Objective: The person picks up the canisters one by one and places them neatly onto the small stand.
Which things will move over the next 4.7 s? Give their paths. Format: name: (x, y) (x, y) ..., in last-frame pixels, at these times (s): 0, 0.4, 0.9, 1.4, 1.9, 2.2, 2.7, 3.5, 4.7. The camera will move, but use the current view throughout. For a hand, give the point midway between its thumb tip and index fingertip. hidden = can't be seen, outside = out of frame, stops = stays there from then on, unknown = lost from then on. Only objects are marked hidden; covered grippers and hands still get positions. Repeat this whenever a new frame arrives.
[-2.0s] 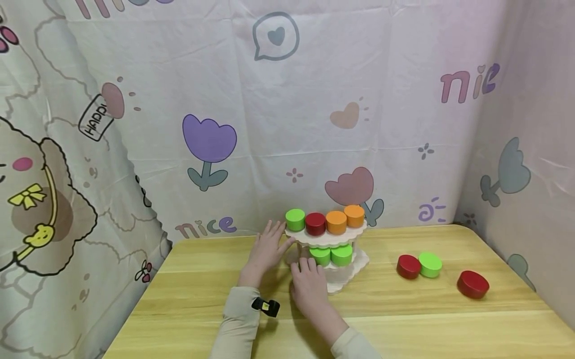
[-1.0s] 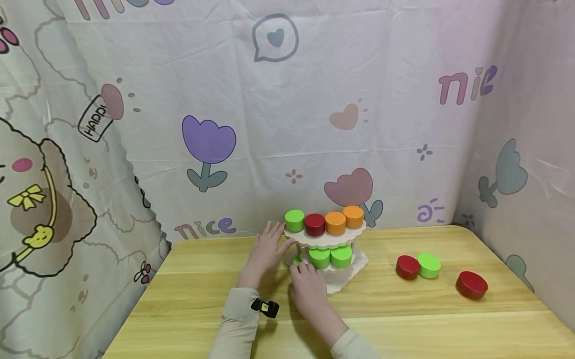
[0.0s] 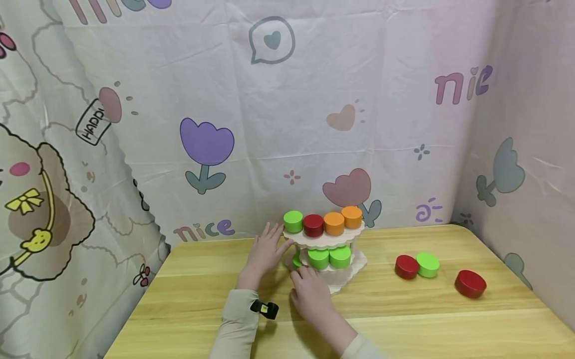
red round canister: (406, 267) (406, 267) (406, 267) (406, 267) (406, 267) (406, 267) (406, 267) (405, 265) (391, 264)
right hand: (289, 287) (298, 288) (317, 284) (344, 273) (366, 260) (376, 257) (391, 255) (398, 266) (383, 264)

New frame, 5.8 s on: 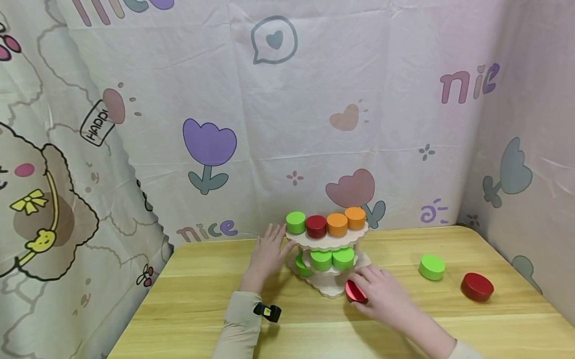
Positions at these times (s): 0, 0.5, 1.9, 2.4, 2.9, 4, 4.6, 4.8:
red round canister: (357, 291) (338, 299) (325, 293) (322, 286) (317, 280) stops
right hand: (345, 294) (328, 302) (317, 298) (317, 292) (315, 295) (328, 293) (363, 283) (374, 282)

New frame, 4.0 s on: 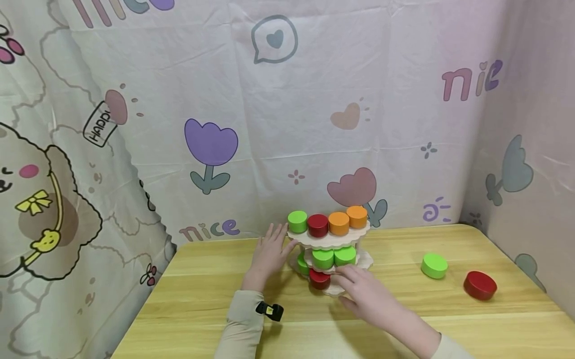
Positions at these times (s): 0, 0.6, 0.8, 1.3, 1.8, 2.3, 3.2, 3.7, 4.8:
green round canister: (434, 265) (434, 265) (434, 265) (434, 265) (434, 265) (433, 264) (425, 266) (409, 268) (367, 281)
right hand: (330, 292) (365, 282) (376, 281) (402, 264) (422, 259) (429, 262) (422, 265) (404, 269) (362, 282)

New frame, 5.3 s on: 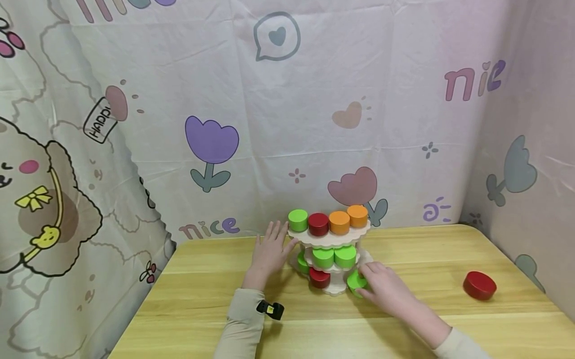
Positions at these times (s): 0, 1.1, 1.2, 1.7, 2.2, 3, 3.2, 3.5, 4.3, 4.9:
green round canister: (358, 283) (347, 280) stops
right hand: (354, 288) (349, 285) (349, 285) (351, 283) (365, 277) (405, 276) (417, 276) (433, 277) (463, 278) (474, 282)

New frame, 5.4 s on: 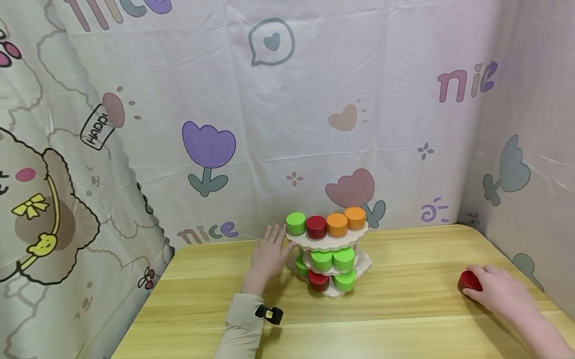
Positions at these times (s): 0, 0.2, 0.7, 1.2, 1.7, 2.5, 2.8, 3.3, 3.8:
red round canister: (471, 283) (466, 282) (450, 281) (423, 274) (398, 271) (371, 266) (366, 265) (361, 264) (359, 264)
right hand: (466, 282) (461, 281) (443, 281) (415, 275) (389, 271) (362, 267) (358, 265) stops

